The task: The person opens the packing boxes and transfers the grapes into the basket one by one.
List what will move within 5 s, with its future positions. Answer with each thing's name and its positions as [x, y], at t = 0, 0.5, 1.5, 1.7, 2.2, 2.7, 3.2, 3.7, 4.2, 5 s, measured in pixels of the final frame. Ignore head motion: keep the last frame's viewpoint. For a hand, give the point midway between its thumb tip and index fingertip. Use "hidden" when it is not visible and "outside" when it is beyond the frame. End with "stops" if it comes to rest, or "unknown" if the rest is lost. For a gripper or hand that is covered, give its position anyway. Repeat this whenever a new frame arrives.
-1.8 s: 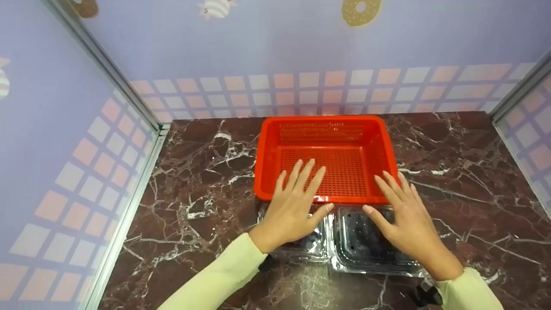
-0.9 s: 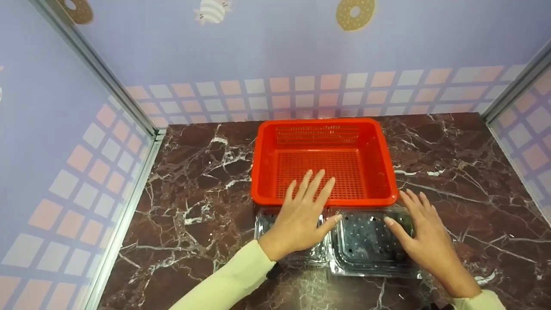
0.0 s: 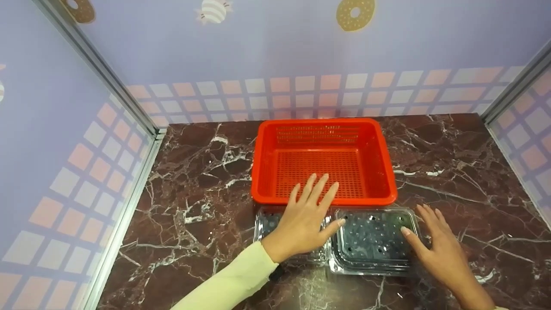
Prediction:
right hand: [406, 212] [410, 218] [408, 227] [409, 229] [408, 231] [406, 235] [405, 244] [405, 247] stops

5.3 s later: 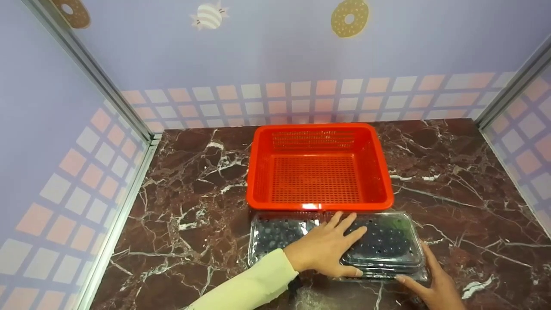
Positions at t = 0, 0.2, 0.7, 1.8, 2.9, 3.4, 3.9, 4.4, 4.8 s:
left hand: [363, 246] [362, 245] [362, 238] [362, 220] [368, 205] [367, 197] [367, 193] [372, 199] [379, 211]
right hand: [406, 253] [410, 250] [411, 251] [412, 258] [418, 267] stops

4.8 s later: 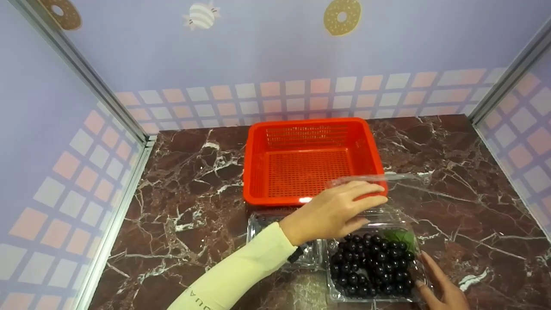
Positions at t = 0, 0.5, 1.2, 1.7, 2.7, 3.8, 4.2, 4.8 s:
left hand: [374, 207] [379, 223] [379, 242] [377, 255] [373, 256] [374, 260] stops

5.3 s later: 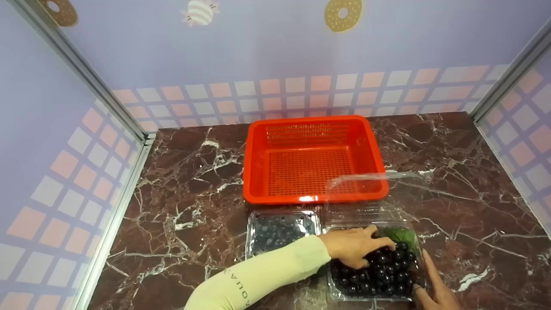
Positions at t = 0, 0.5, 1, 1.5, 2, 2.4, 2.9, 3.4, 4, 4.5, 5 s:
bunch of dark grapes with green leaf: [375, 263] [374, 262] [376, 261] [376, 260] [377, 258] [377, 256] [379, 254] [380, 253] stops

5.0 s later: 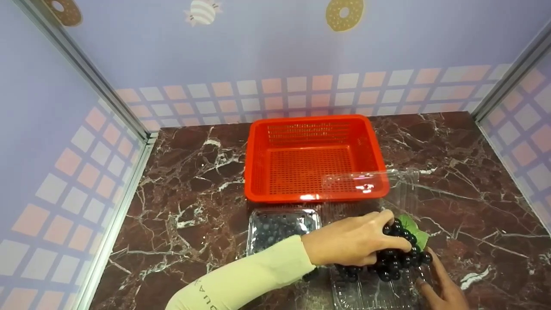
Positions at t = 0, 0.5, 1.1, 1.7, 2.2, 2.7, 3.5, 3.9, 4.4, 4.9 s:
bunch of dark grapes with green leaf: [382, 248] [380, 245] [376, 238] [370, 228] [365, 215] [358, 203] [350, 189] [344, 180] [337, 169] [327, 161]
left hand: [389, 249] [386, 246] [380, 238] [372, 227] [367, 213] [358, 199] [350, 184] [343, 175] [332, 162] [323, 152]
right hand: [417, 257] [420, 255] [420, 253] [419, 253] [417, 253] [420, 250] [408, 248] [401, 247] [395, 247] [389, 246]

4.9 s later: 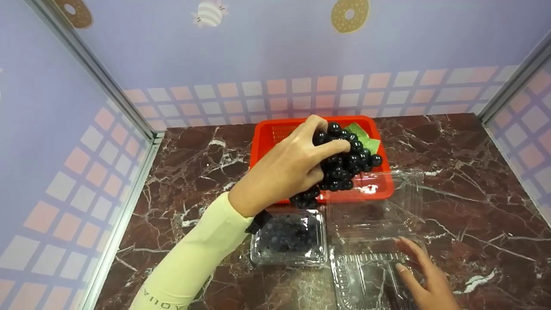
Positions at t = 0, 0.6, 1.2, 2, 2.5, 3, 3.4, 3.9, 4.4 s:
bunch of dark grapes with green leaf: [331, 161] [322, 156] [311, 154] [308, 155] [307, 156] stops
left hand: [328, 152] [317, 145] [311, 142] stops
right hand: [393, 247] [388, 245] [382, 243] [374, 243] [368, 240] [363, 240] [359, 239] [355, 236] [348, 235]

